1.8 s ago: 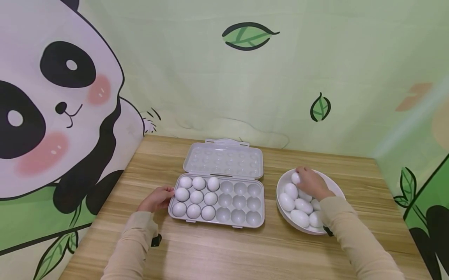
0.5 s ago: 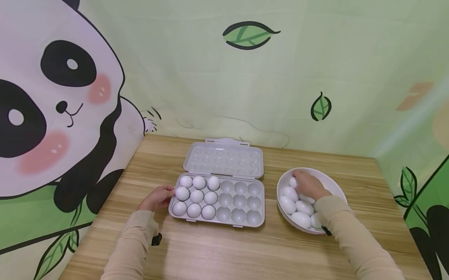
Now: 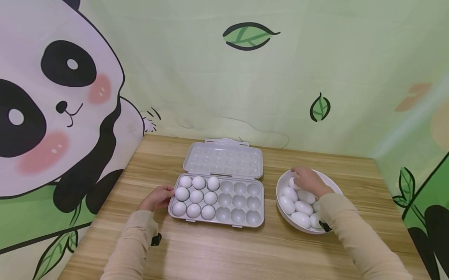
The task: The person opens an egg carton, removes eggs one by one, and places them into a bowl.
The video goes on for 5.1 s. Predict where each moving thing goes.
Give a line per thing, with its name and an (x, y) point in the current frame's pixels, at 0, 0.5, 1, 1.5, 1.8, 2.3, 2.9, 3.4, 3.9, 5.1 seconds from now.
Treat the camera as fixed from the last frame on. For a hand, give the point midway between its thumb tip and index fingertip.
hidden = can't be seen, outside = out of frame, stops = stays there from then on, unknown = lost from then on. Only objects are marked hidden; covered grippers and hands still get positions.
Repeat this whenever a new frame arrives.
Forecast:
white egg: (208, 212) (208, 212) (208, 212) (208, 212) (207, 212) (205, 212) (208, 207) (213, 199) (234, 183) (303, 170)
right hand: (285, 171) (253, 171) (220, 196) (208, 205) (204, 208) (205, 207) (206, 203) (212, 192) (231, 176) (294, 165)

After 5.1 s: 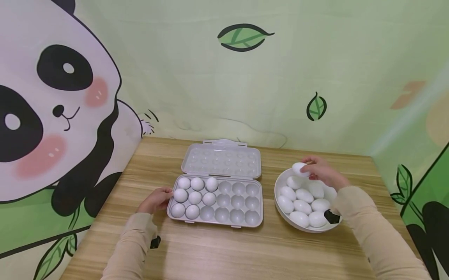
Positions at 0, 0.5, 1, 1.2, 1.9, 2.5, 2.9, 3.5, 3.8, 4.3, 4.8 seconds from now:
white egg: (301, 170) (307, 174) (307, 178) (306, 178) (305, 179) (305, 181) stops
right hand: (292, 164) (297, 169) (297, 173) (297, 174) (296, 173) (295, 177) (295, 174) (267, 160) (232, 173) (209, 192) (205, 193)

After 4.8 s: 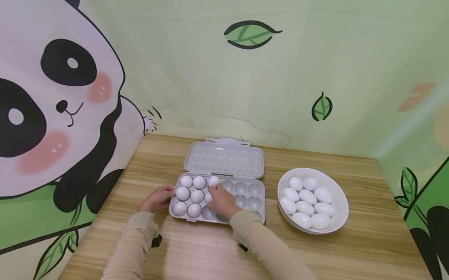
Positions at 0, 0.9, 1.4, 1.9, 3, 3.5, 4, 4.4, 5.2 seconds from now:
white egg: (209, 198) (216, 191) (230, 186) (263, 180) (323, 197) (322, 199) (319, 201) stops
right hand: (208, 192) (213, 187) (227, 181) (257, 176) (309, 193) (310, 195) (307, 196) (307, 195) (307, 190)

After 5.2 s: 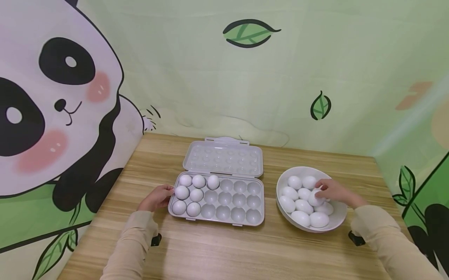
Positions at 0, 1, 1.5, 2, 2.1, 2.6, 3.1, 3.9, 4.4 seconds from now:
white egg: (213, 182) (213, 182) (213, 182) (212, 183) (212, 183) (211, 184) (216, 176) (260, 165) (297, 169)
right hand: (306, 188) (244, 169) (219, 174) (209, 178) (209, 178) (210, 179) (213, 173) (255, 163) (287, 167)

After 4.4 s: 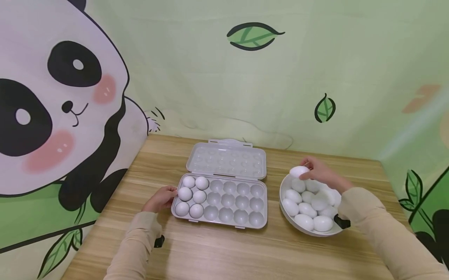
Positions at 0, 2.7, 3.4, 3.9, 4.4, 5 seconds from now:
white egg: (300, 172) (303, 193) (303, 194) stops
right hand: (290, 170) (293, 190) (291, 192) (289, 181) (250, 173) (204, 197)

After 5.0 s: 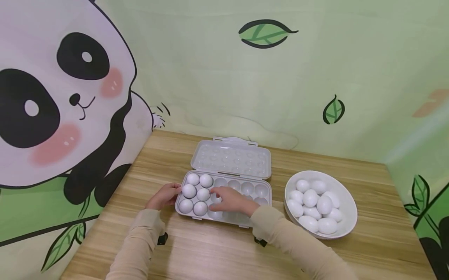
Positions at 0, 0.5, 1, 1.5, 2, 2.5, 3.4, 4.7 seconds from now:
white egg: (200, 208) (198, 209) (197, 208) (197, 208) (202, 205) (211, 195) (291, 167) (311, 206)
right hand: (209, 196) (195, 204) (197, 203) (197, 203) (201, 198) (213, 188) (286, 163) (303, 200)

